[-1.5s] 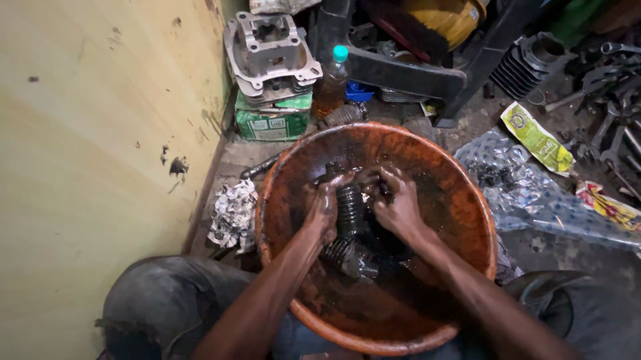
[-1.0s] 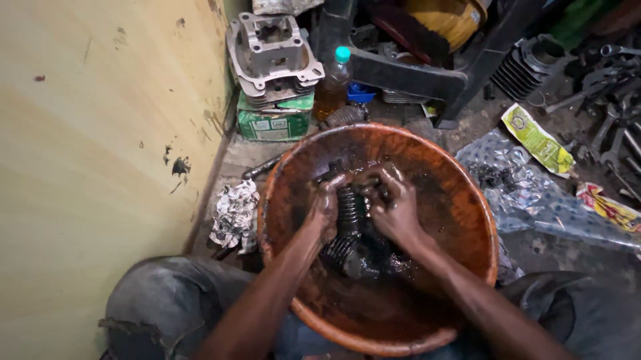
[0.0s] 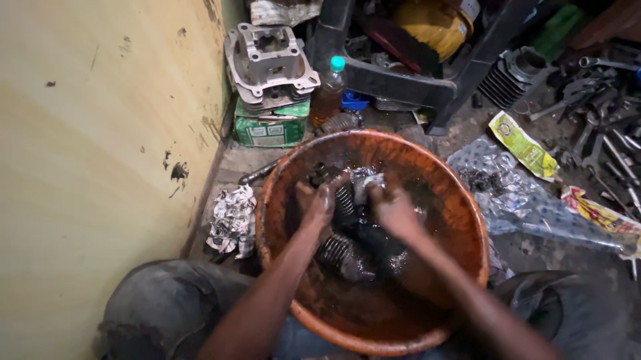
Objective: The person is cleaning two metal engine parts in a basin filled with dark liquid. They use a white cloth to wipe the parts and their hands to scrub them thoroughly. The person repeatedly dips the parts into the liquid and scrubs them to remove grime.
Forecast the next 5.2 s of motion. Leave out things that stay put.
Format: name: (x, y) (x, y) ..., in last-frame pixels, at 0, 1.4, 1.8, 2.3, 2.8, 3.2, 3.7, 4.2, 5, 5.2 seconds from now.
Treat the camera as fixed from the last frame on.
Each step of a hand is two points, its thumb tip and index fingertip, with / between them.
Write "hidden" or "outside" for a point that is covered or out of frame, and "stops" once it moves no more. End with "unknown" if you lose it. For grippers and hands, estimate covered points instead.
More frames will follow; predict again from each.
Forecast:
black ribbed cylindrical part: (343, 200) (335, 200) (329, 182) (336, 191) (344, 204) stops
small dark soaked scrubbing cloth: (369, 186) hidden hidden hidden (368, 199) (355, 204) (370, 200) (371, 204) (365, 201) (372, 201)
left hand: (330, 181)/(345, 176) (321, 168)/(322, 164) (315, 156)/(327, 158) (325, 166)/(337, 169) (336, 176)/(346, 178) (342, 175)/(340, 171) (345, 172)/(347, 171) (334, 178)/(332, 176) (353, 176)/(336, 166) (346, 175)/(328, 175)
right hand: (371, 185)/(375, 182) (351, 176)/(366, 183) (361, 186)/(376, 183) (378, 190)/(376, 177) (366, 196)/(361, 181) (360, 203)/(350, 185) (372, 198)/(365, 181) (370, 195)/(362, 186) (369, 200)/(358, 186) (368, 195)/(366, 179)

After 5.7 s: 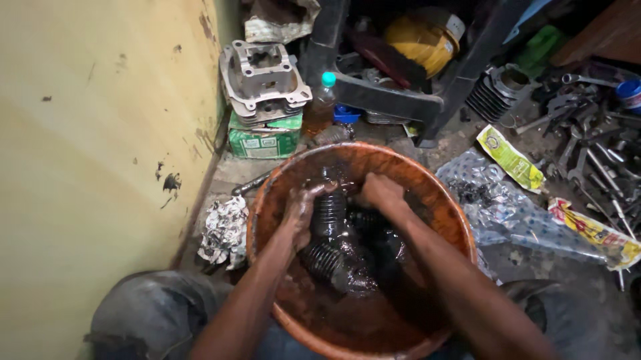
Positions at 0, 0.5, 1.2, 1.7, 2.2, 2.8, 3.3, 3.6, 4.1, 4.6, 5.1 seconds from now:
black ribbed cylindrical part: (330, 214) (326, 212) (334, 212) (334, 207) (329, 204) (334, 207) (331, 215) (331, 211) (334, 215) (337, 221) (340, 224)
small dark soaked scrubbing cloth: hidden hidden (376, 197) (366, 207) (357, 218) (362, 218) (375, 215) (381, 214) (374, 212) (364, 210) (365, 216)
left hand: (328, 181)/(337, 188) (319, 180)/(337, 189) (328, 185)/(333, 188) (336, 193)/(324, 190) (342, 193)/(327, 186) (346, 194)/(330, 190) (327, 188)/(326, 185) (331, 186)/(334, 188) (334, 188)/(341, 192) (336, 195)/(323, 196) (332, 196)/(338, 197)
right hand: (355, 198)/(368, 191) (363, 213)/(374, 205) (371, 205)/(367, 202) (358, 209)/(359, 208) (355, 210)/(362, 203) (358, 207)/(365, 199) (350, 201)/(357, 182) (381, 218)/(383, 213) (384, 230)/(382, 228) (363, 226)/(341, 202) (365, 234)/(353, 205)

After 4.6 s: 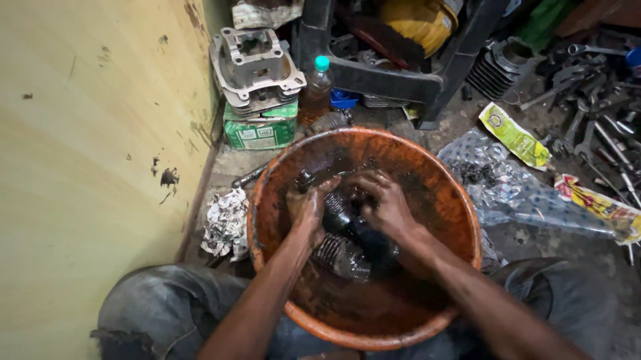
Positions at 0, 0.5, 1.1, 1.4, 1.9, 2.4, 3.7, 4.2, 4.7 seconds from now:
black ribbed cylindrical part: (335, 210) (338, 213) (337, 209) (333, 209) (331, 195) (337, 199) (340, 195) (325, 218) (327, 216)
small dark soaked scrubbing cloth: (361, 197) (362, 203) (370, 202) (347, 221) hidden hidden hidden (367, 202) (379, 207)
left hand: (332, 184)/(319, 185) (328, 185)/(334, 186) (328, 187)/(336, 186) (324, 184)/(336, 184) (339, 207)/(315, 188) (338, 217)/(319, 181) (333, 208)/(327, 193) (342, 198)/(331, 183) (322, 180)/(333, 184)
right hand: (360, 213)/(337, 190) (363, 221)/(349, 193) (369, 222)/(352, 198) (361, 230)/(340, 208) (396, 218)/(399, 218) (347, 213)/(357, 188) (343, 193)/(346, 173) (374, 212)/(366, 187) (383, 223)/(378, 214)

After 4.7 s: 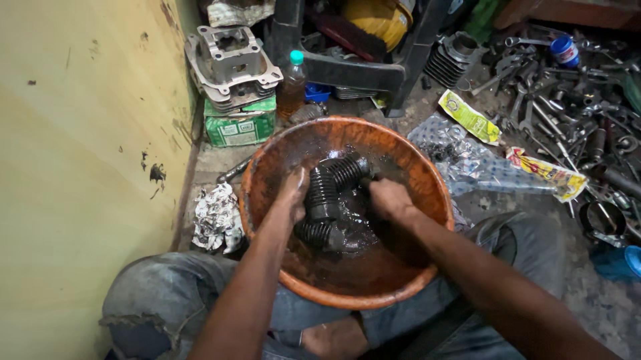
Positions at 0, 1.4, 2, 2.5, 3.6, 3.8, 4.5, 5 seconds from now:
black ribbed cylindrical part: (322, 195) (331, 198) (323, 187) (347, 205) (374, 183) (364, 185) (360, 175) (362, 181)
small dark soaked scrubbing cloth: (367, 185) (361, 171) (367, 190) (349, 168) hidden hidden hidden hidden
left hand: (315, 161)/(324, 164) (310, 164)/(320, 164) (302, 161)/(309, 162) (324, 177)/(326, 179) (327, 185)/(336, 178) (319, 184)/(327, 176) (318, 172)/(324, 165) (326, 177)/(331, 173)
right hand: (372, 199)/(367, 192) (361, 178)/(353, 168) (371, 196)/(372, 192) (353, 178)/(340, 157) (378, 168)/(368, 159) (375, 162)/(365, 171) (376, 153)/(365, 160) (382, 162)/(368, 167)

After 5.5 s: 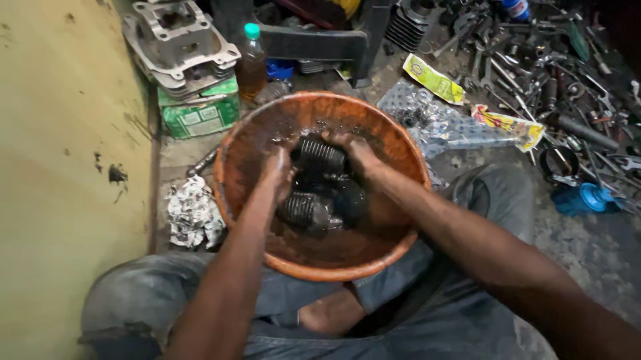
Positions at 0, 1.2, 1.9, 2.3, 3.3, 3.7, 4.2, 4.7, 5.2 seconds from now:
black ribbed cylindrical part: (319, 156) (281, 158) (278, 157) (280, 162) (311, 151) (308, 150) (289, 147) (277, 152) (290, 156)
black ribbed cylindrical part: (316, 144) (316, 144) (345, 211) (351, 202) stops
small dark soaked scrubbing cloth: hidden hidden hidden hidden hidden hidden (344, 136) (312, 146) (295, 167)
left hand: (292, 142)/(288, 142) (235, 134)/(254, 133) (249, 131)/(270, 131) (249, 141)/(270, 139) (297, 133)/(307, 133) (293, 129)/(294, 129) (273, 127)/(284, 127) (259, 130)/(275, 128) (273, 130)/(287, 130)
right hand: (326, 131)/(323, 139) (335, 165)/(322, 124) (347, 191)/(342, 156) (309, 145)/(306, 157) (330, 173)/(329, 170) (318, 172)/(317, 165) (332, 142)/(339, 139) (304, 132)/(297, 142) (308, 183)/(313, 174)

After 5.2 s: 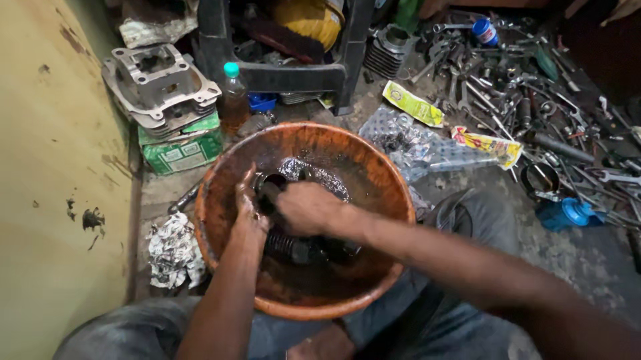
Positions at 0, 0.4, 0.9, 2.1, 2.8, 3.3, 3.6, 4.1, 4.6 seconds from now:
black ribbed cylindrical part: (270, 192) (272, 188) (272, 185) (268, 187) (275, 188) (262, 183) (254, 177) (269, 194) (275, 189)
small dark soaked scrubbing cloth: (274, 205) (291, 195) (282, 196) (275, 174) (292, 206) (296, 199) (327, 167) (286, 174) (270, 179)
left hand: (253, 167)/(267, 167) (254, 166)/(267, 168) (259, 165)/(267, 163) (253, 168)/(270, 166) (254, 165)/(267, 165) (248, 162)/(260, 160) (237, 154)/(249, 151) (253, 168)/(270, 168) (260, 170)/(277, 164)
right hand: (289, 221)/(294, 211) (304, 208)/(306, 205) (277, 219)/(275, 209) (276, 187)/(279, 187) (310, 234)/(310, 224) (289, 200)/(279, 192) (317, 170)/(321, 166) (283, 164)/(280, 172) (270, 177)/(269, 179)

